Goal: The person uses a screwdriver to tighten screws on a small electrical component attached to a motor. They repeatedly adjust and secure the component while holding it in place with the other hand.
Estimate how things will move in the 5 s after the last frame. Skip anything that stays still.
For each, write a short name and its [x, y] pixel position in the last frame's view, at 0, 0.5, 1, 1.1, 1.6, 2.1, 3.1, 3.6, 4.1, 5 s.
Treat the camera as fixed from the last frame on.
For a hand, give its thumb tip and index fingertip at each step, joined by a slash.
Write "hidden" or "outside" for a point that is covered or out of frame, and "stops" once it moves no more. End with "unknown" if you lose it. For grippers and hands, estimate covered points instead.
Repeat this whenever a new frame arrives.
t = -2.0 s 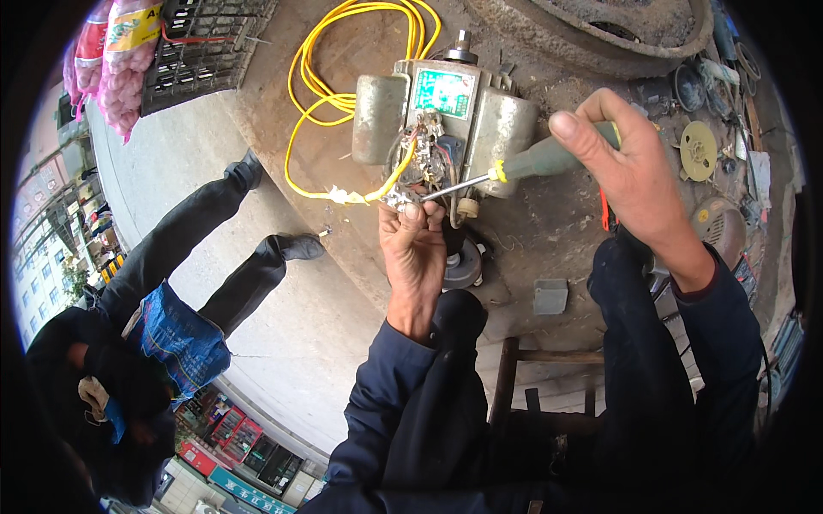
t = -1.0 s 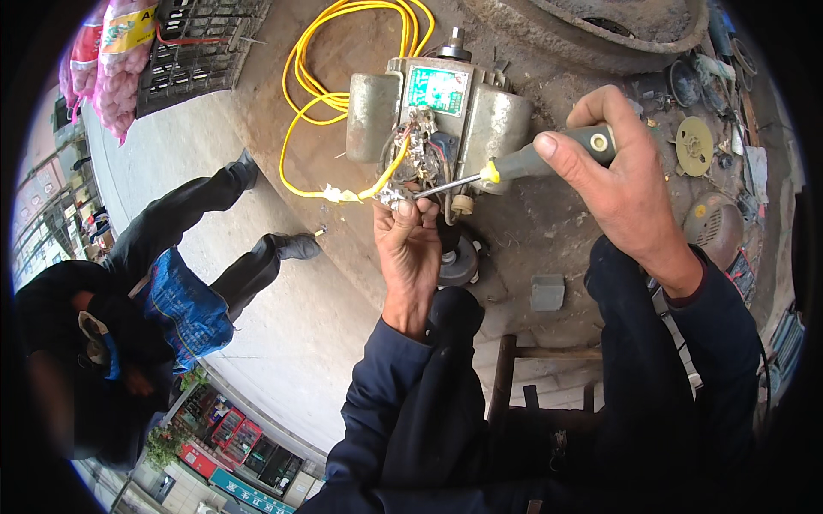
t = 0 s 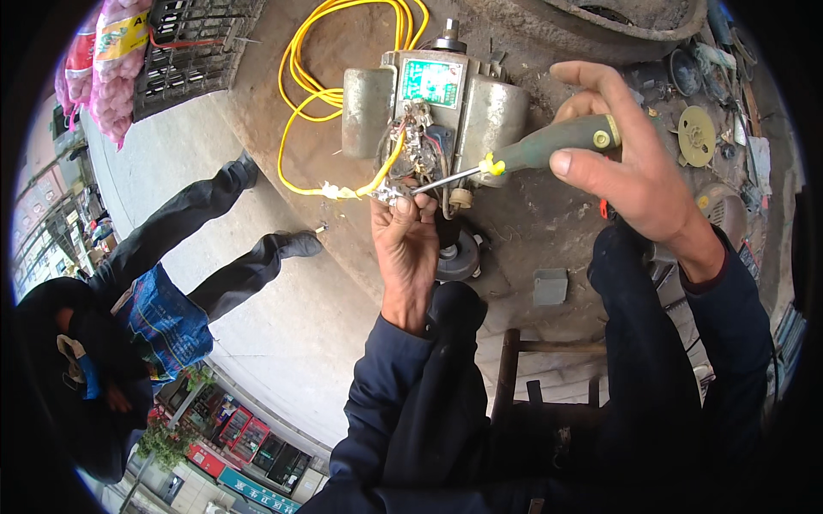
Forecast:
green and yellow screwdriver: [512, 158] [505, 151] [502, 129] [525, 107] [525, 166] [523, 209] [532, 172] [535, 153] [538, 154] hidden
left hand: [399, 199]/[387, 178] [401, 198]/[388, 178] [403, 197]/[394, 177] [404, 197]/[394, 180] [411, 186]/[386, 185] [416, 189]/[384, 183] [445, 201]/[446, 200] [423, 201]/[419, 203] [421, 197]/[432, 207] [419, 187]/[377, 188]
right hand: [545, 136]/[563, 101] [537, 133]/[548, 89] [539, 87]/[545, 69] [571, 53]/[564, 36] [443, 181]/[462, 178] [428, 162]/[445, 175] [450, 183]/[445, 172] [449, 179]/[441, 175] [446, 181]/[441, 176] [432, 154]/[428, 155]

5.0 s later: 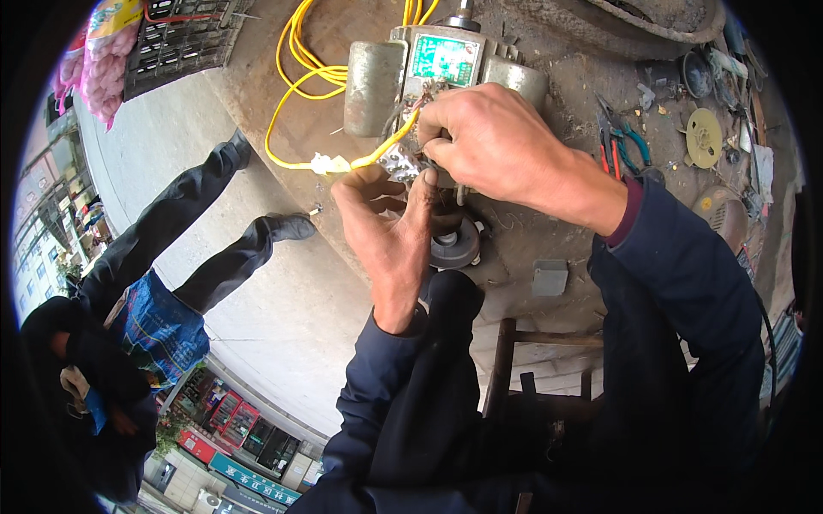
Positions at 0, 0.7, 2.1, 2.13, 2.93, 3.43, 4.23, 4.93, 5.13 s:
green and yellow screwdriver: hidden [552, 156] hidden hidden [537, 166] stops
small white terminal block: [403, 164] [392, 176] [378, 191] [377, 190] [371, 196] stops
left hand: [427, 174]/[380, 174] [399, 188]/[372, 177] [389, 201]/[358, 184] [389, 201]/[358, 183] [388, 207]/[353, 189] stops
right hand: [444, 138]/[440, 139] [430, 164]/[422, 154] [412, 175]/[414, 171] [412, 175]/[413, 171] [407, 178]/[412, 172] [409, 187]/[417, 179] stops

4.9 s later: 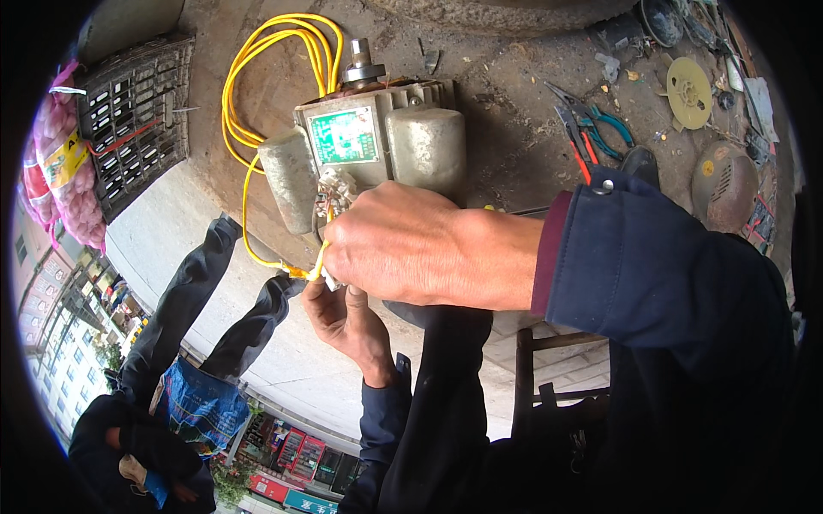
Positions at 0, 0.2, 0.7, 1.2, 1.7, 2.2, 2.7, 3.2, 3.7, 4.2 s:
green and yellow screwdriver: [489, 208] [487, 209] [486, 209] [486, 207] hidden hidden hidden [476, 205] [397, 210] [383, 209]
small white terminal block: [333, 281] [333, 281] [331, 280] [331, 281] [335, 275] [346, 268] [360, 261] [360, 255] stops
left hand: [356, 281]/[322, 270] [355, 282]/[323, 270] [352, 281]/[322, 271] [357, 280]/[321, 270] [361, 276]/[328, 273] [366, 263]/[324, 246] [377, 263]/[354, 242] [380, 258]/[355, 240] [381, 254]/[356, 239] [379, 251]/[355, 239]
right hand: [355, 275]/[359, 261] [353, 274]/[358, 260] [353, 274]/[359, 261] [358, 271]/[358, 260] [361, 265]/[357, 253] [366, 254]/[361, 244] [383, 245]/[354, 220] [478, 63]/[445, 5] [461, 65]/[477, 25] [445, 59]/[453, 23]

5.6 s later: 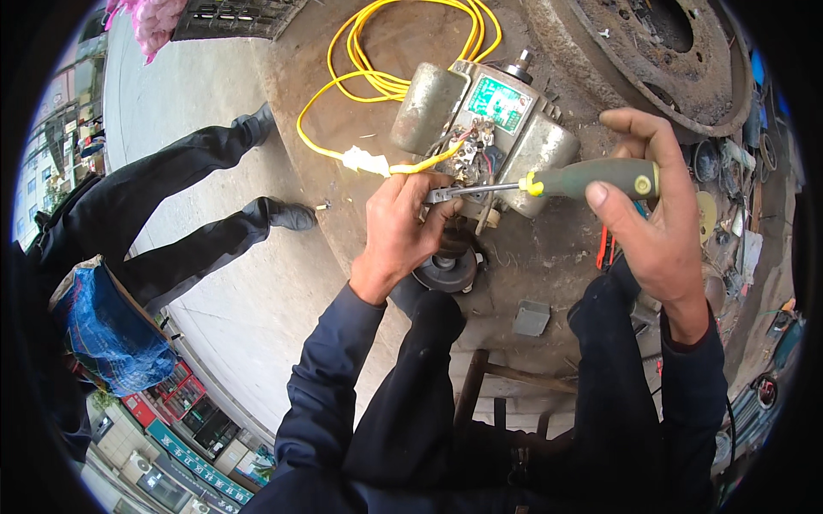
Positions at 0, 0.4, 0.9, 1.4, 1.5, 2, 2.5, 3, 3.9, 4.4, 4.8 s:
green and yellow screwdriver: [550, 182] [550, 188] [554, 186] [545, 180] [547, 182] [556, 181] [542, 188] [553, 180] [547, 182] [545, 181] [629, 179]
right hand: [592, 165]/[612, 142] [593, 163]/[615, 141] [599, 174]/[616, 145] [588, 172]/[603, 137] [591, 176]/[604, 139] [582, 166]/[608, 151] [575, 185]/[594, 147] [585, 167]/[607, 121] [575, 176]/[607, 143] [574, 178]/[598, 148] [681, 108]/[662, 118]

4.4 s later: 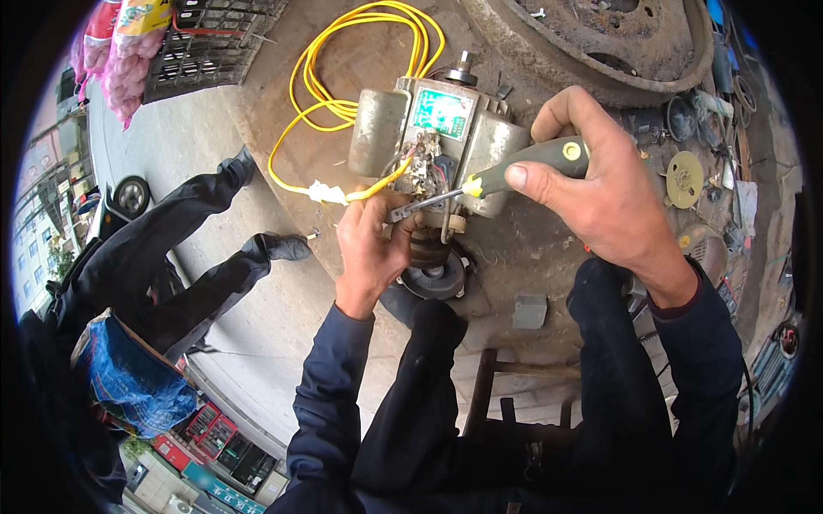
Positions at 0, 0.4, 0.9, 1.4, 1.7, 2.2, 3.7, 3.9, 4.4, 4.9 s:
green and yellow screwdriver: [490, 181] [568, 162] hidden hidden hidden hidden hidden hidden hidden hidden
small white terminal block: [401, 213] [406, 211] [401, 212] [401, 216] [402, 217] [400, 217] [389, 210] [388, 209] stops
left hand: [415, 214]/[404, 201] [418, 220]/[406, 200] [419, 216]/[383, 199] [419, 224]/[380, 202] [419, 226]/[380, 205] [415, 223]/[384, 209] [398, 224]/[371, 204] [401, 222]/[373, 203] [395, 221]/[370, 195] [395, 222]/[373, 190]
right hand: [518, 172]/[541, 135] [608, 71]/[595, 87] [446, 178]/[456, 172] [435, 193]/[423, 185] [429, 197]/[424, 192] [433, 190]/[424, 188] [425, 194]/[415, 194] stops

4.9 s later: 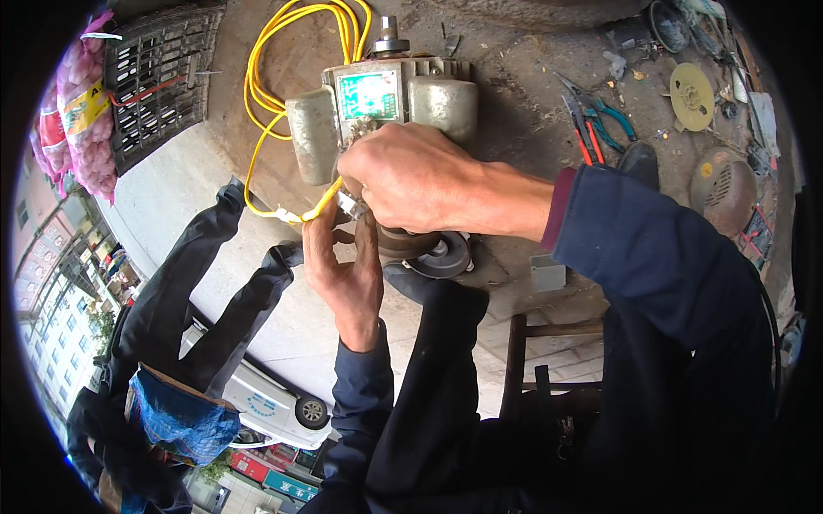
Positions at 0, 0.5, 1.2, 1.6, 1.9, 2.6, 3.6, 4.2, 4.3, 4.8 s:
right hand: [379, 183]/[375, 185] [385, 183]/[377, 177] [411, 209]/[399, 197] [413, 207]/[394, 196] [409, 221]/[412, 218] [395, 176]/[397, 167] [376, 199]/[382, 188] [373, 204]/[380, 190] [374, 205]/[380, 190] [373, 205]/[370, 193]

